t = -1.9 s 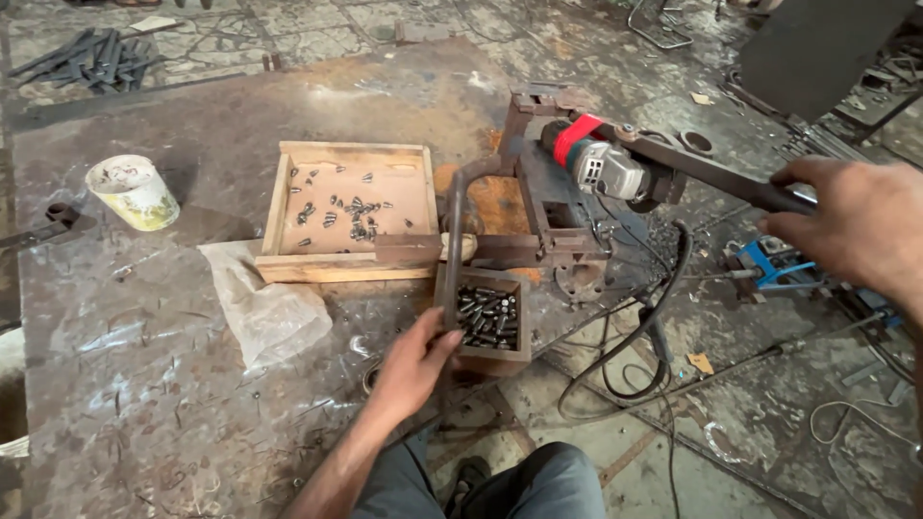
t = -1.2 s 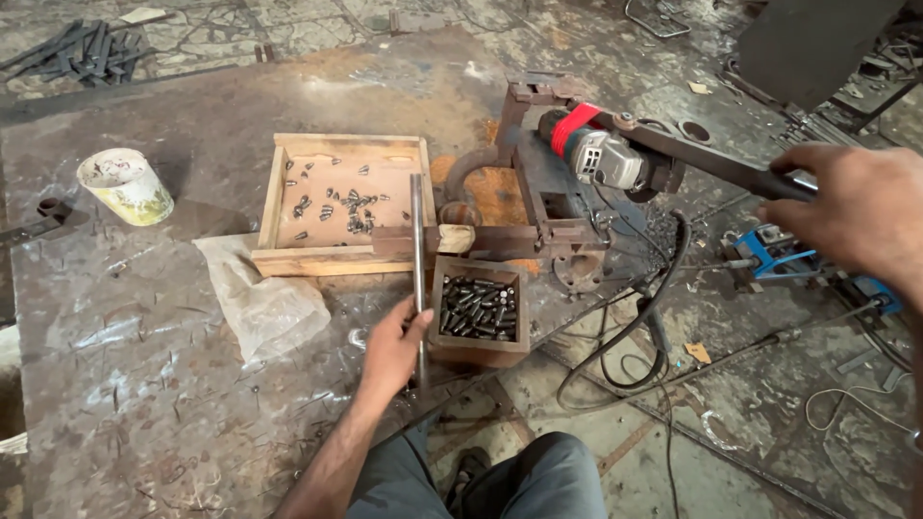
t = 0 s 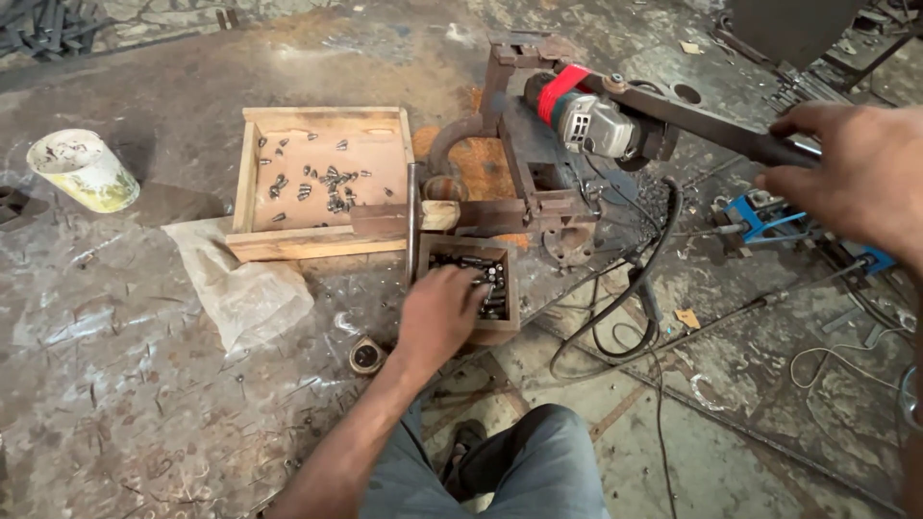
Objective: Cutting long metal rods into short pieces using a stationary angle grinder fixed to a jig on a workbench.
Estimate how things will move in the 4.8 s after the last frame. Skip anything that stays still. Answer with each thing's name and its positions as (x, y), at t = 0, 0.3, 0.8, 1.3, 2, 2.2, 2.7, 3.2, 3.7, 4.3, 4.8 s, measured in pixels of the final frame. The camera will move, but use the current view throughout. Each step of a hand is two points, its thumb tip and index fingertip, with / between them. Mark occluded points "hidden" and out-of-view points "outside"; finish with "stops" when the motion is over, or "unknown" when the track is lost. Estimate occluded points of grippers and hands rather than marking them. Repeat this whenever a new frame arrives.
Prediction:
angle grinder with red tape and lever handle: (611, 124) (609, 128) (616, 128) (616, 127) (619, 129) (619, 129) (618, 128) (615, 126) (613, 124) (619, 123) (635, 118)
left hand: (479, 283)/(472, 267) (486, 295)/(484, 291) (421, 145)/(415, 130) (422, 149)/(416, 134) (433, 175)/(410, 141) (432, 174)/(415, 139) (418, 154)/(418, 141) (423, 175)/(408, 143) (408, 265)/(391, 252) (511, 267)/(503, 251) (602, 226)/(576, 192)
right hand: (761, 183)/(787, 135) (752, 191)/(781, 142) (755, 191)/(784, 146) (754, 196)/(786, 151) (757, 196)/(787, 155) (757, 198)/(787, 156) (759, 197)/(791, 156) (757, 198)/(790, 155) (749, 191)/(772, 143) (748, 185)/(769, 142) (777, 161)/(789, 119)

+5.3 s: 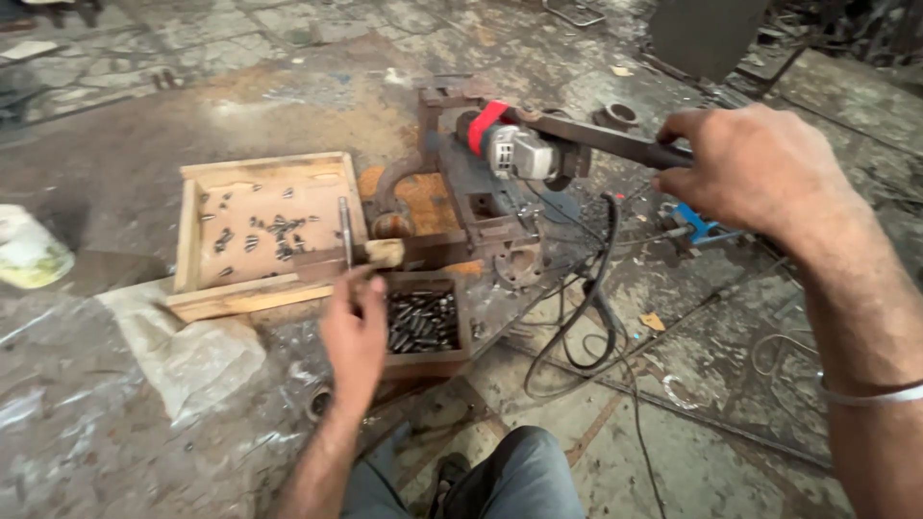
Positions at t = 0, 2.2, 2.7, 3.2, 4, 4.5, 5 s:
angle grinder with red tape and lever handle: (535, 148) (538, 151) (540, 152) (538, 153) (527, 129) (528, 147) (561, 147)
right hand: (661, 186)/(674, 142) (661, 197)/(677, 153) (662, 196)/(678, 149) (661, 199)/(674, 152) (644, 158)/(643, 126) (614, 163)/(606, 141) (644, 181)/(639, 164)

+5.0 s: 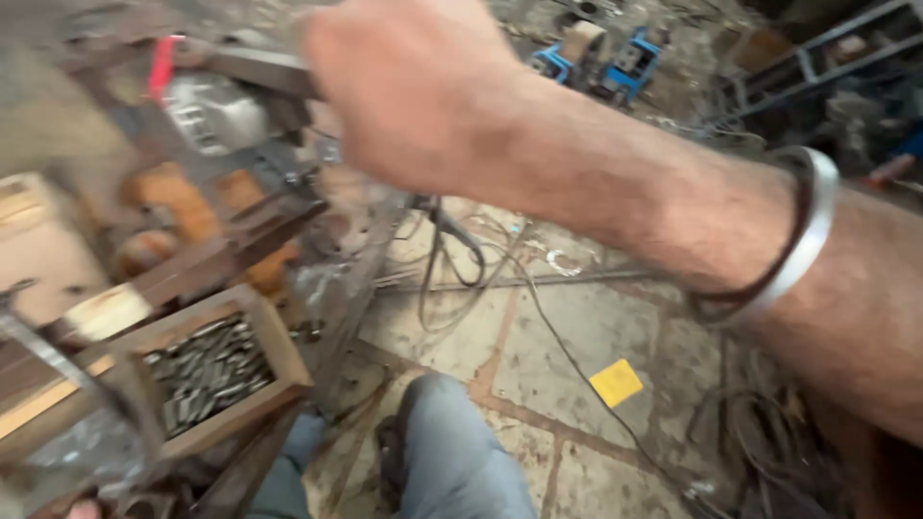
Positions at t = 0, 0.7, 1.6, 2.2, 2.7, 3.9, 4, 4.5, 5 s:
long steel rod: (65, 368) (129, 387) (111, 332) (172, 275) (183, 273) (181, 269) (182, 268) (178, 271) (174, 272)
angle grinder with red tape and lever handle: (231, 104) (299, 142) (274, 129) (279, 130) (282, 140) (289, 156) stops
small steel stud: hidden (125, 248) (336, 202) (356, 192) (356, 191) hidden hidden hidden hidden
left hand: (38, 492)/(46, 487) (223, 399)/(213, 379) (187, 310)/(174, 299) (215, 269)/(205, 258) (225, 263)/(224, 250) (238, 250)/(221, 253) (239, 250)/(221, 253) (237, 251)/(217, 257) (236, 251)/(216, 260)
right hand: (376, 117)/(364, 95) (460, 164)/(463, 107) (427, 139)/(428, 90) (429, 146)/(433, 99) (435, 167)/(442, 131) (426, 260)/(431, 214) (428, 265)/(439, 220) (430, 264)/(446, 229) (425, 259)/(442, 226)

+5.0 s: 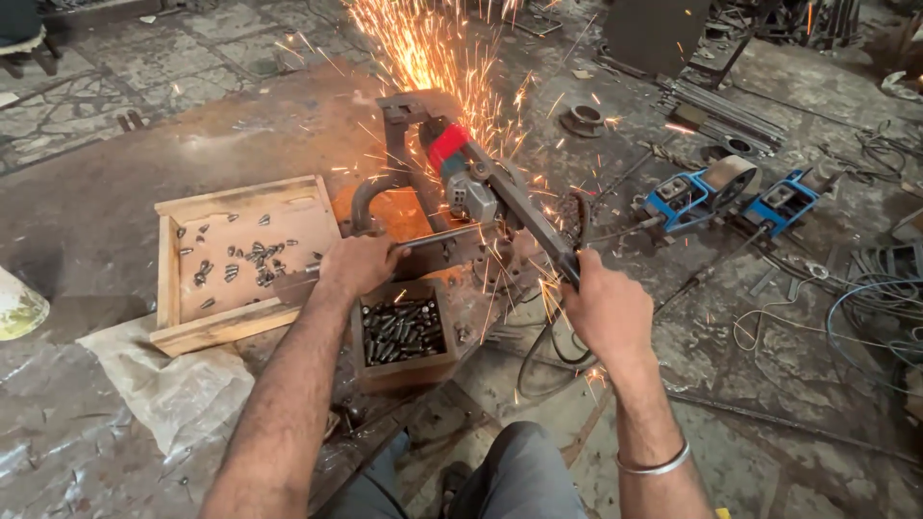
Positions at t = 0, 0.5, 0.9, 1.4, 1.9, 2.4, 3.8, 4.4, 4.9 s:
right hand: (563, 286)/(584, 263) (561, 287)/(583, 265) (561, 286)/(581, 263) (556, 289)/(577, 266) (555, 287)/(577, 263) (557, 289)/(580, 263) (557, 291)/(578, 267) (558, 296)/(577, 274) (599, 230)/(609, 211)

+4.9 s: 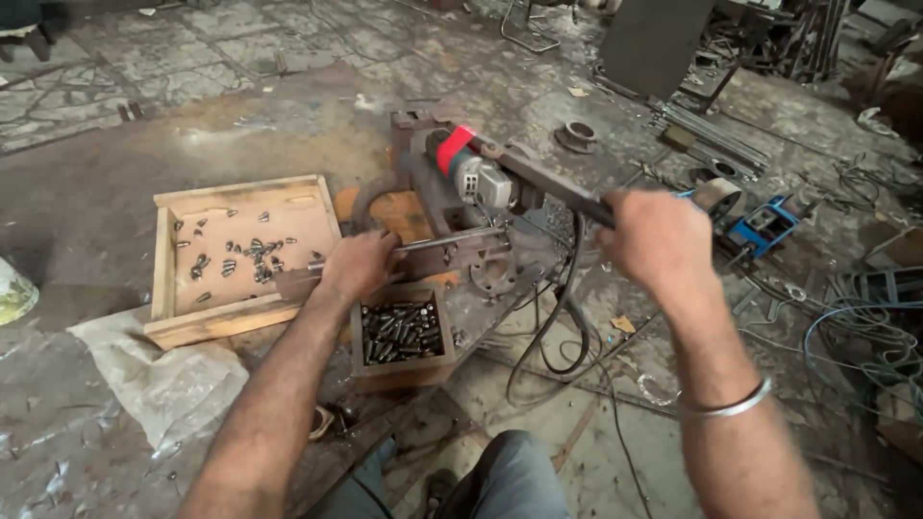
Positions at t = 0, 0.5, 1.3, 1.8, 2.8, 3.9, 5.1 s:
long steel rod: (405, 248) (363, 274) (373, 289) (464, 322) (311, 313) (346, 317) (346, 317)
angle grinder with red tape and lever handle: (495, 179) (507, 162) (502, 155) (502, 157) (502, 159) (512, 154) (515, 157)
left hand: (403, 254)/(391, 249) (349, 292)/(339, 287) (371, 282)/(386, 286) (467, 325)/(471, 342) (330, 342)/(316, 328) (377, 323)/(378, 324) (325, 201)/(322, 207)
right hand: (601, 236)/(611, 218) (629, 185)/(636, 154) (635, 173)/(653, 137) (627, 166)/(635, 127) (629, 177)/(643, 132) (641, 173)/(659, 133) (646, 177)/(660, 141)

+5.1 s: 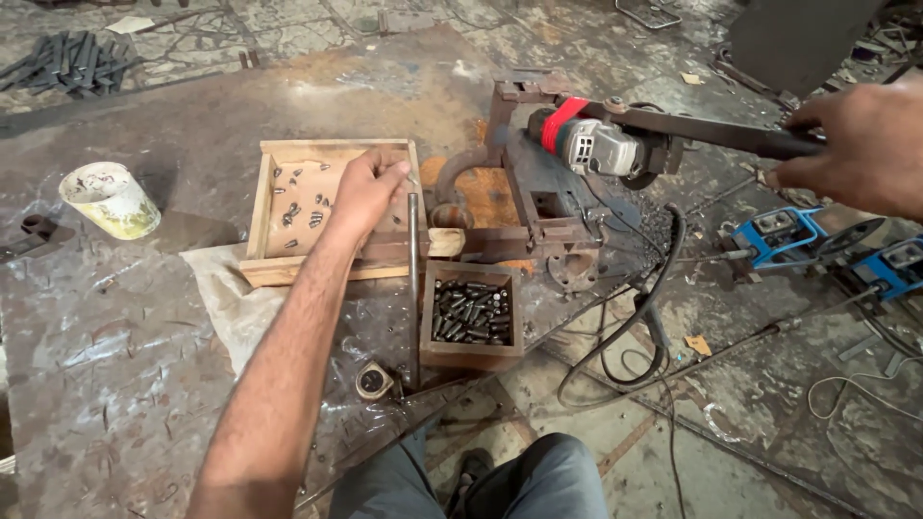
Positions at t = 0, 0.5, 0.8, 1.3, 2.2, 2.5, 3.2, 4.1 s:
long steel rod: (414, 288) (414, 288) (414, 288) (414, 288) (460, 257) (469, 228) (478, 225) (480, 228)
angle grinder with red tape and lever handle: (614, 146) (607, 148) (603, 157) (599, 169) (599, 165) (599, 166) (593, 164) (577, 186)
small steel stud: (410, 176) (408, 180) (406, 186) (409, 190) (561, 235) (578, 223) stops
left hand: (406, 168)/(402, 173) (411, 177)/(405, 174) (409, 184)/(400, 182) (396, 257)/(385, 249) (432, 274)/(433, 260) (463, 236)/(461, 226) (471, 231)/(476, 224) (482, 234)/(470, 231)
right hand: (774, 189)/(802, 147) (752, 201)/(778, 164) (740, 214)/(766, 181) (727, 246)/(750, 225) (721, 236)/(735, 219) (711, 236)/(734, 207) (705, 244)/(729, 228) (649, 306)/(677, 280)

